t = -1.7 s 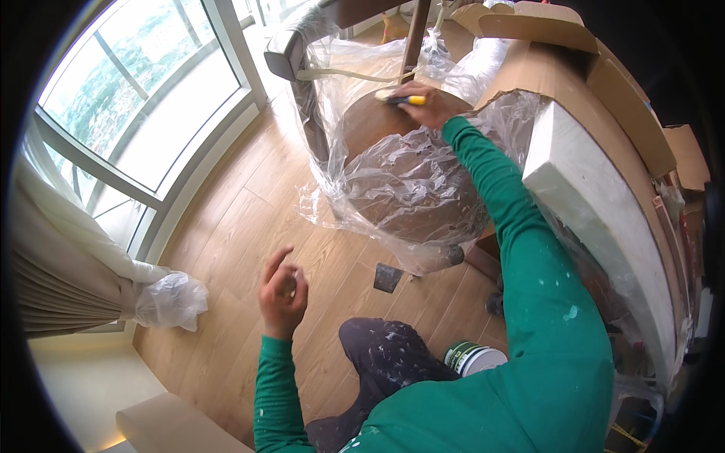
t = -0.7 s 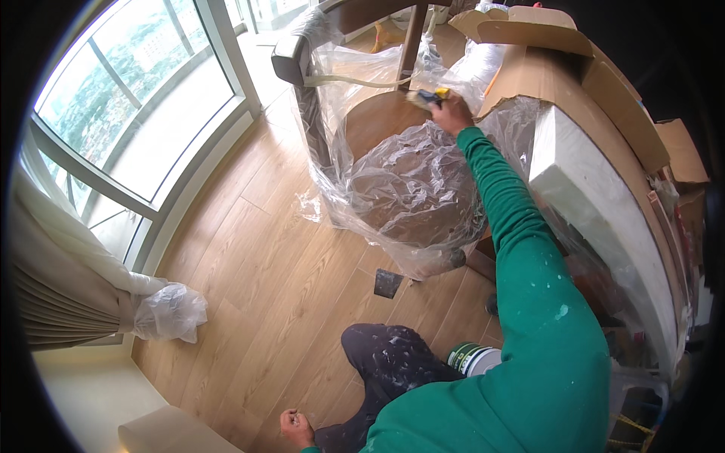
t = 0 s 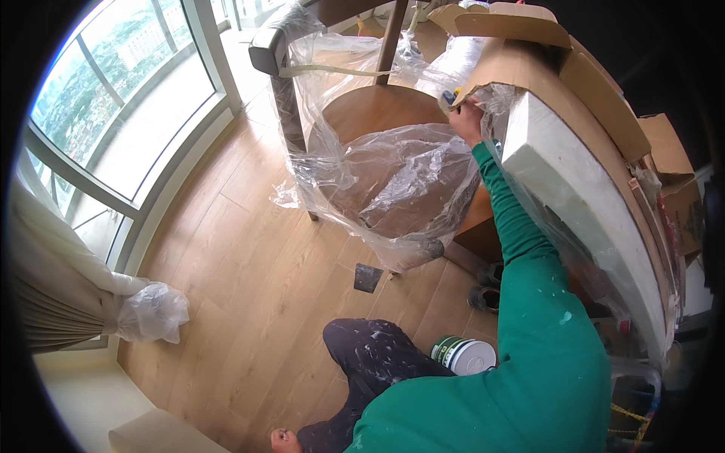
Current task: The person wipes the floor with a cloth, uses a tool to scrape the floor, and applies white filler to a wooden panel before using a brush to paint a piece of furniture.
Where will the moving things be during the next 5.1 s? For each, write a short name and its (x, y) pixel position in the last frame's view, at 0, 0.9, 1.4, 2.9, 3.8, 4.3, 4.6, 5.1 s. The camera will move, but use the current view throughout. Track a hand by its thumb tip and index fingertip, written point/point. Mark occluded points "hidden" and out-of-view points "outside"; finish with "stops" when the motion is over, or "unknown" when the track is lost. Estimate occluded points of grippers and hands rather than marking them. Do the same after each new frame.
paintbrush with blue and yellow handle: (451, 100) (380, 137) (409, 154) (474, 154) (447, 140) (464, 131) (396, 129) (440, 121)
clear plastic sheet: (385, 187) (386, 206) (374, 199) (387, 209) stops
left hand: (287, 430)/(285, 430) (364, 205)/(354, 206) (402, 246)/(397, 247) (305, 417)/(305, 426) (297, 452)/outside (306, 448)/outside outside (309, 448)/outside
right hand: (450, 102)/(455, 96) (385, 141)/(390, 142) (411, 162)/(414, 157) (481, 151)/(490, 129) (456, 124)/(464, 116) (466, 119)/(473, 113) (396, 136)/(404, 130) (446, 126)/(449, 129)

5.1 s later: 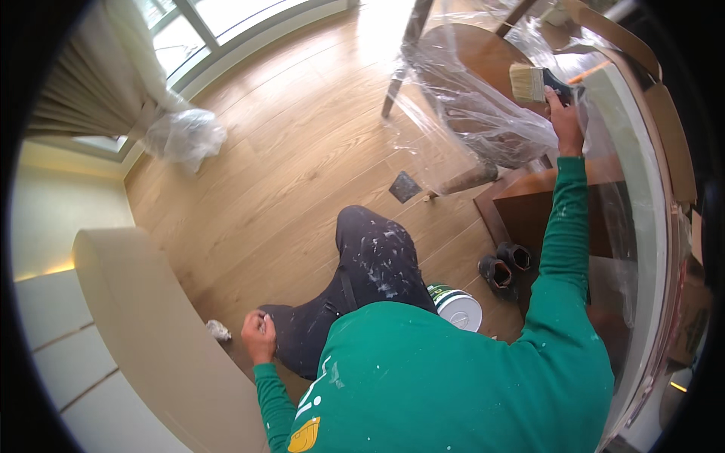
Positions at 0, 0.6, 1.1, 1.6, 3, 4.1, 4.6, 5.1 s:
paintbrush with blue and yellow handle: (542, 84) (406, 146) (339, 199) (292, 253) (400, 143) (342, 189) (339, 193) (339, 193)
flat black scraper: (404, 187) (404, 187) (404, 187) (404, 187) (404, 187) (404, 187) (401, 193) (392, 200)
left hand: (267, 317)/(264, 325) (267, 368)/(278, 377) (208, 431)/(223, 432) (185, 429)/(186, 426) (185, 434)/(183, 434) (183, 427)/(181, 428) (182, 429)/(182, 429) (184, 433)/(183, 432)
right hand: (545, 90)/(545, 95) (404, 153)/(408, 138) (330, 195)/(333, 189) (295, 254)/(290, 250) (397, 153)/(398, 141) (342, 207)/(337, 199) (402, 208)/(420, 189) (397, 192)/(397, 191)

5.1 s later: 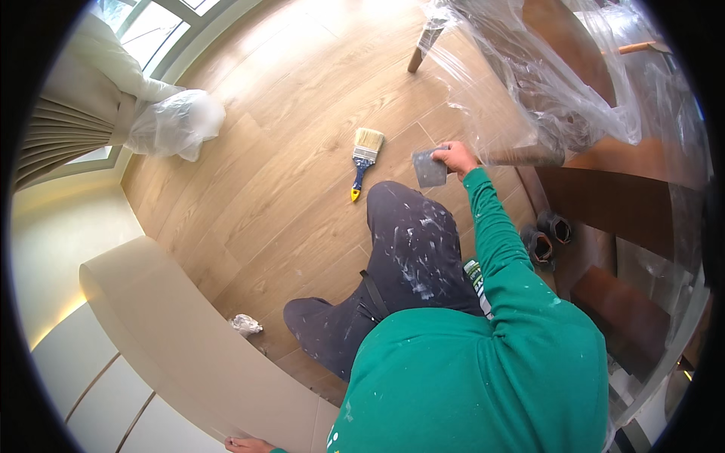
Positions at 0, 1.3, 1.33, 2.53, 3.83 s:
flat black scraper: (429, 168) (378, 110) (378, 109) (381, 105) (326, 227)
right hand: (432, 157)/(432, 155) (388, 113)/(390, 111) (386, 112)/(388, 110) (392, 109)/(394, 108) (335, 217)/(342, 209)

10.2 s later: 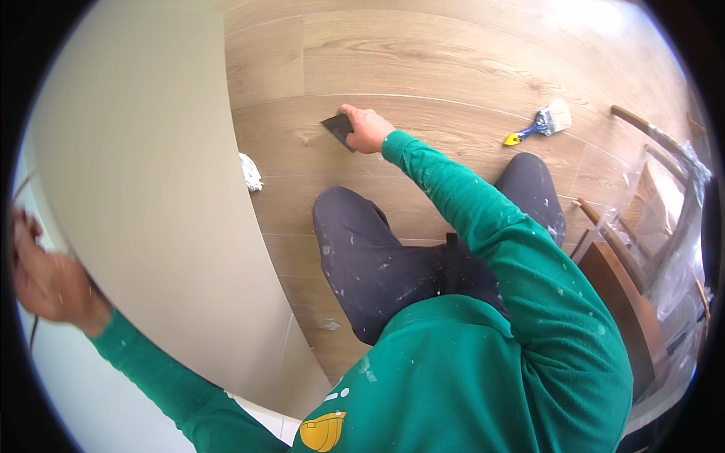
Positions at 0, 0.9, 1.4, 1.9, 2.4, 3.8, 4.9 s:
paintbrush with blue and yellow handle: (540, 125) (540, 125) (540, 125) (540, 125) (540, 125) (540, 125) (292, 93)
flat black scraper: (339, 129) hidden hidden hidden (272, 127) stops
crumpled white cloth: (249, 172) (218, 165) (223, 176) (238, 169) hidden (557, 197) (566, 207)
right hand: (349, 126)/(345, 111) (235, 167)/(230, 165) (242, 183)/(239, 182) (258, 139)/(252, 127) (224, 222)/(213, 218) (557, 183)/(565, 179) (310, 118)/(308, 108)

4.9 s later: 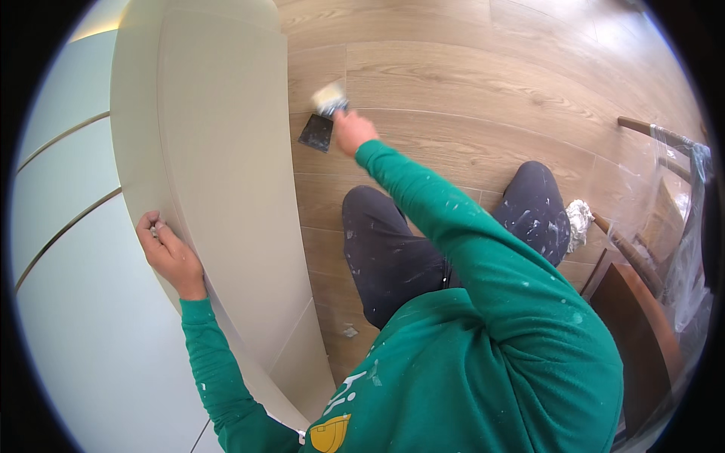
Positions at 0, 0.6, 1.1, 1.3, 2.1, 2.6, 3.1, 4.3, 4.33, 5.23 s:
paintbrush with blue and yellow handle: (334, 106) (299, 106) (303, 150) (305, 168) (314, 234) (323, 254) (328, 245) (408, 182) (397, 202) (367, 166)
left hand: (157, 224)/(157, 211) (154, 235)/(155, 223) (152, 241)/(154, 229) (152, 246)/(154, 233) (164, 227)/(163, 216) (170, 215)/(167, 201) (170, 201)/(165, 187) (166, 203)/(163, 187) (166, 205)/(164, 189) (157, 178)/(150, 160)
right hand: (347, 127)/(346, 120) (307, 140)/(305, 126) (276, 145)/(280, 128) (275, 208)/(274, 193) (323, 243)/(323, 235) (335, 254)/(338, 249) (348, 239)/(349, 232) (427, 201)/(428, 189) (413, 225)/(413, 210) (395, 176)/(383, 160)

